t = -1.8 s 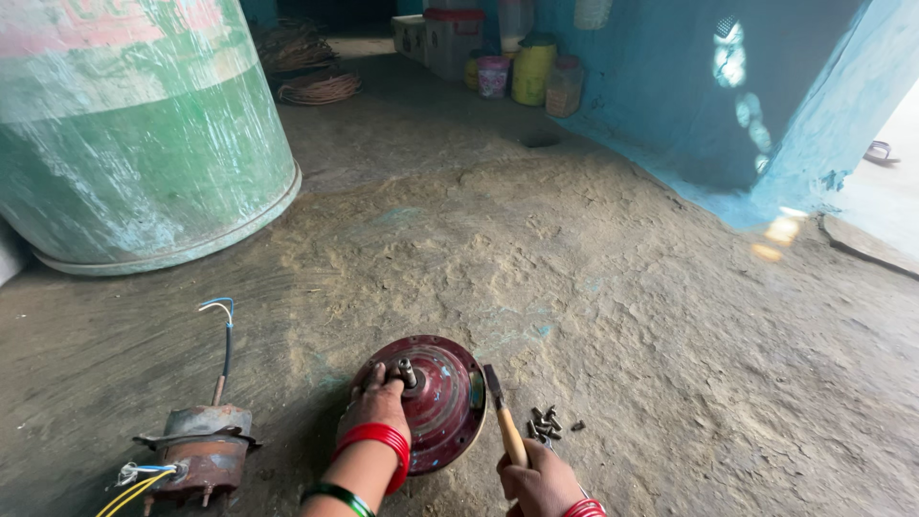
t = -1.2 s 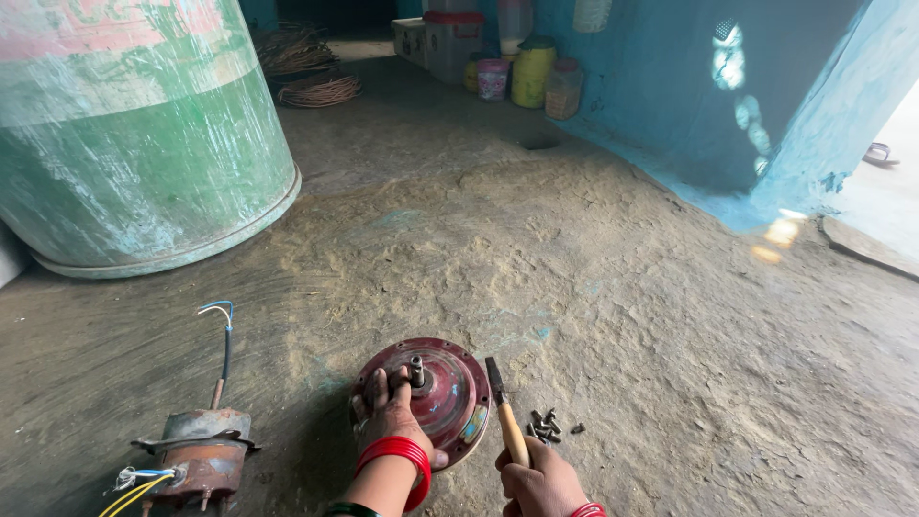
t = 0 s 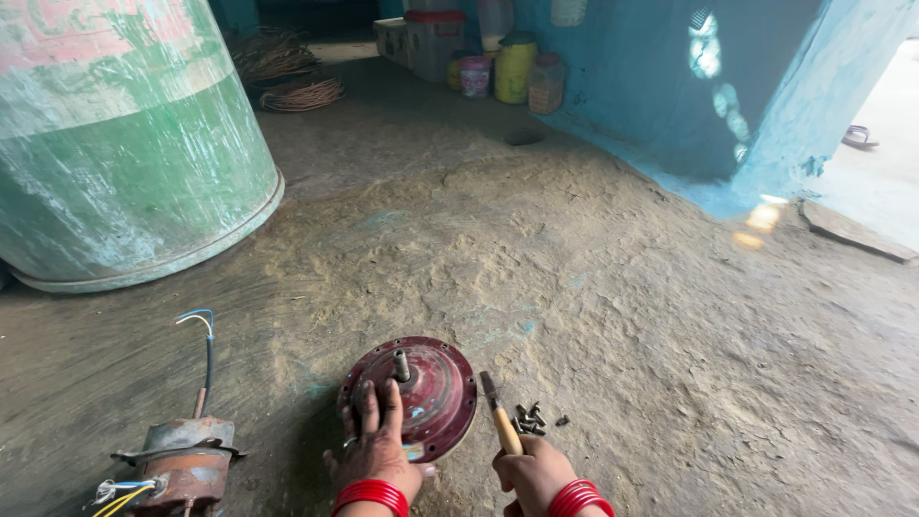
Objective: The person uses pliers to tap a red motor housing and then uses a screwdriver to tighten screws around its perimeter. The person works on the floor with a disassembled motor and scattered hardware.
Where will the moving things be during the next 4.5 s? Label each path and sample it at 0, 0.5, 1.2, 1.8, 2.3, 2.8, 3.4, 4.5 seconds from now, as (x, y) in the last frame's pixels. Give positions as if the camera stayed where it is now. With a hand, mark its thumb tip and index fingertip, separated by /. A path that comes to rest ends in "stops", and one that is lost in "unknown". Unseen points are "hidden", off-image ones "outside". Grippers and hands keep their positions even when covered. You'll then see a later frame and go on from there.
pliers with tan handles: (501, 419) (503, 432) (484, 429) (545, 412) (511, 453) (543, 434) (518, 435) (487, 444)
left hand: (436, 469)/(388, 381) (447, 434)/(382, 382) (404, 454)/(395, 365) (396, 420)/(392, 362) (480, 477)/(468, 408) (450, 443)/(461, 410) (448, 454)/(461, 412) (440, 450)/(453, 421)
right hand: (503, 467)/(505, 469) (502, 477)/(510, 488) (490, 483)/(491, 475) (545, 457)/(550, 455) (521, 502)/(524, 495) (532, 472)/(530, 473) (514, 482)/(510, 474) (497, 496)/(498, 479)

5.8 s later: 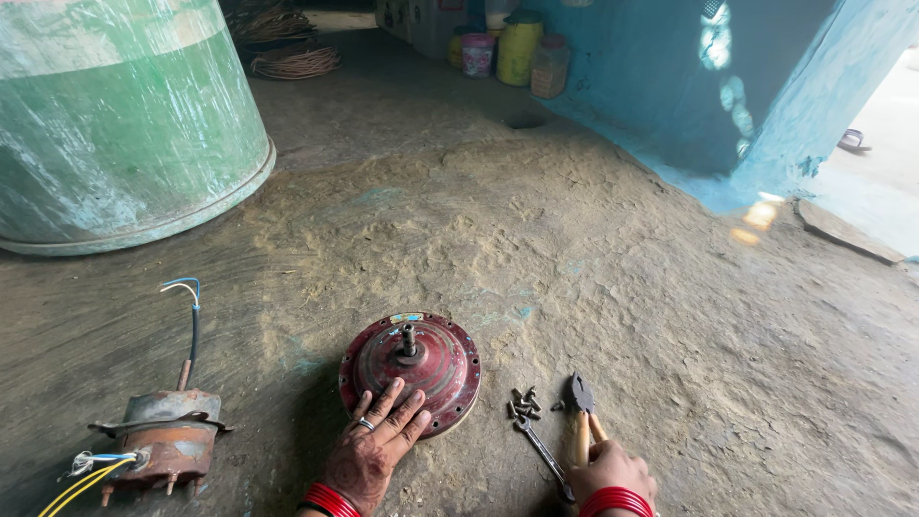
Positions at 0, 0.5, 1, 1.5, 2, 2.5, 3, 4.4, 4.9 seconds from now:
pliers with tan handles: (586, 424) (581, 420) (574, 405) stops
left hand: (398, 440)/(427, 411) (402, 454)/(421, 413) (428, 477)/(404, 406) (422, 459)/(376, 394) stops
right hand: (576, 474)/(592, 458) (576, 453)/(579, 426) (552, 426)/(555, 412) (540, 425)/(540, 406) (544, 430)/(542, 412) (542, 429)/(541, 413) (586, 414)/(583, 402) (540, 430)/(545, 421) (579, 418)/(578, 423)

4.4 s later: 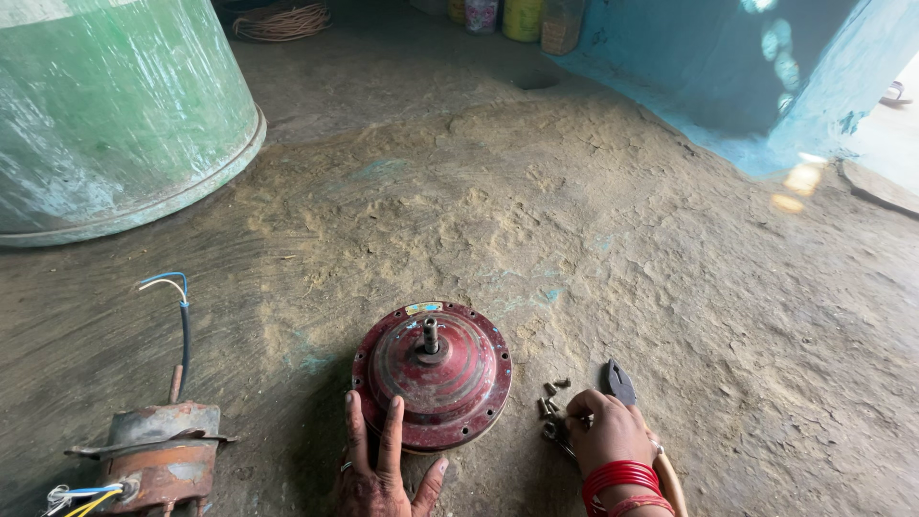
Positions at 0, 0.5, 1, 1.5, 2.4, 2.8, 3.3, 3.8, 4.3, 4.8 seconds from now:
right hand: (569, 425)/(574, 415) (610, 409)/(608, 415) (574, 390)/(578, 387) (496, 404)/(499, 388) (491, 407)/(491, 388) (486, 415)/(490, 398) (496, 416)/(485, 397) (496, 424)/(490, 394) (487, 420)/(498, 409) (538, 430)/(547, 404)

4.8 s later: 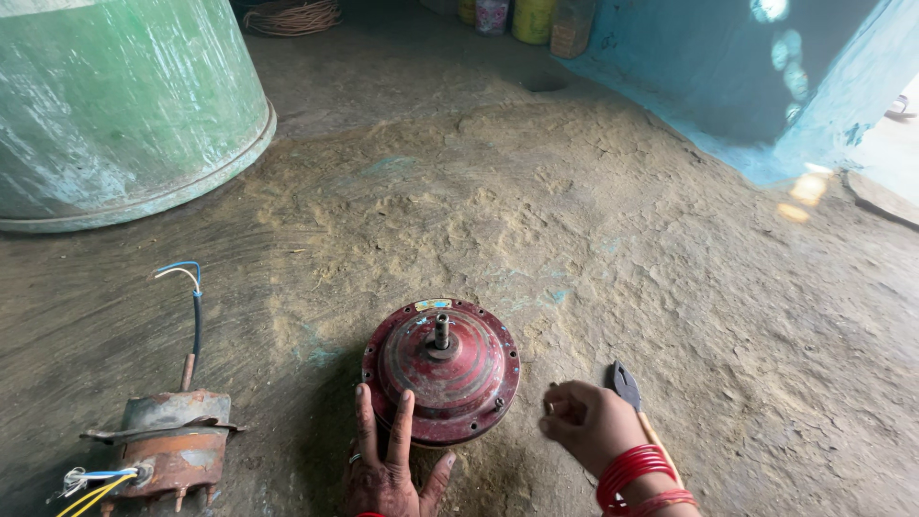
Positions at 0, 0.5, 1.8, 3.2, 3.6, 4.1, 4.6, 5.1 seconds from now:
screwdriver with dark green handle: hidden hidden (570, 370) (513, 361) stops
left hand: (449, 460)/(403, 386) (448, 464)/(401, 389) (465, 443)/(394, 376) stops
right hand: (543, 429)/(552, 403) (571, 498)/(582, 472) (580, 370)/(603, 330) (496, 370)/(521, 319) (508, 366)/(515, 321) (516, 358)/(524, 311) (506, 364)/(509, 311) (518, 359)/(518, 309)

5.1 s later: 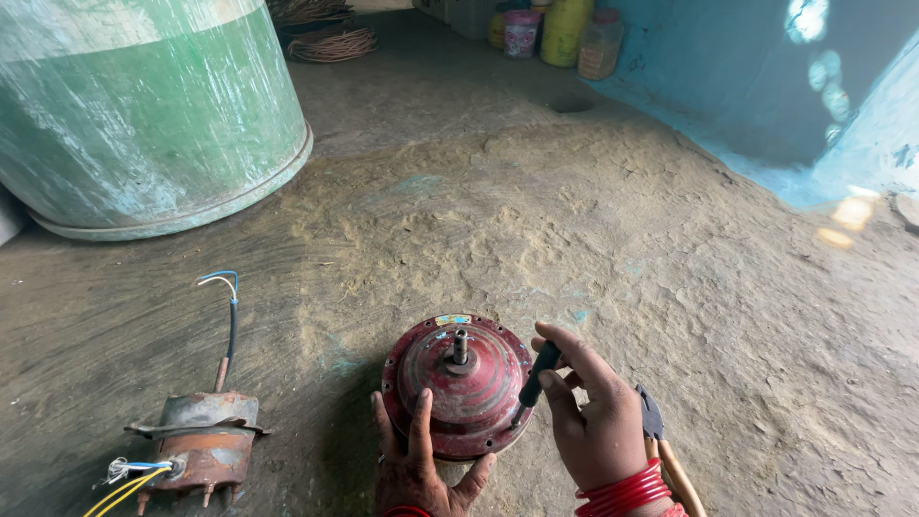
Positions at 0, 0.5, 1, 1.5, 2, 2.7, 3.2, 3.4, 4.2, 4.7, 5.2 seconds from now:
screwdriver with dark green handle: (536, 381) (531, 384) (536, 383) (524, 399) (559, 382) (552, 389) stops
left hand: (488, 463)/(419, 382) (488, 463)/(420, 383) (490, 463)/(420, 383) (490, 462)/(420, 382) (488, 460)/(432, 388) (503, 438)/(499, 418) (496, 419)/(490, 406) (501, 412)/(495, 402) (500, 433)/(511, 405) (508, 432)/(499, 371) (509, 432)/(475, 360)
right hand: (541, 376)/(542, 326) (537, 381)/(532, 335) (539, 380)/(548, 335) (538, 387)/(535, 347) (570, 371)/(586, 330) (561, 383)/(570, 349) (563, 383)/(570, 346) stops

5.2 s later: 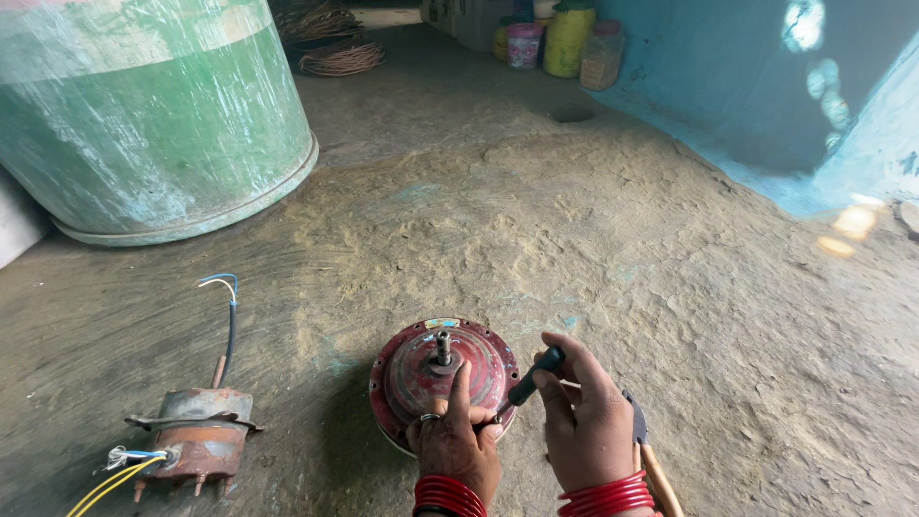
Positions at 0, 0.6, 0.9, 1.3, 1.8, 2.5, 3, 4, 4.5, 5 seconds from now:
screwdriver with dark green handle: (527, 386) (510, 393) (510, 390) (507, 386) (507, 384) (503, 387) (507, 388) stops
left hand: (494, 430)/(462, 361) (497, 436)/(472, 367) (499, 435)/(473, 371) (499, 435)/(476, 368) (497, 442)/(479, 371) (495, 421)/(487, 366) (514, 417)/(505, 390) (512, 411)/(512, 391) (515, 405)/(515, 374) (515, 414)/(505, 393)
right hand: (541, 378)/(550, 340) (523, 386)/(513, 343) (499, 394)/(512, 348) (511, 386)/(512, 339) (516, 386)/(515, 336) (517, 384)/(506, 337) (507, 387)/(510, 337) (508, 389)/(506, 326) (518, 382)/(515, 332) (510, 384)/(515, 338)

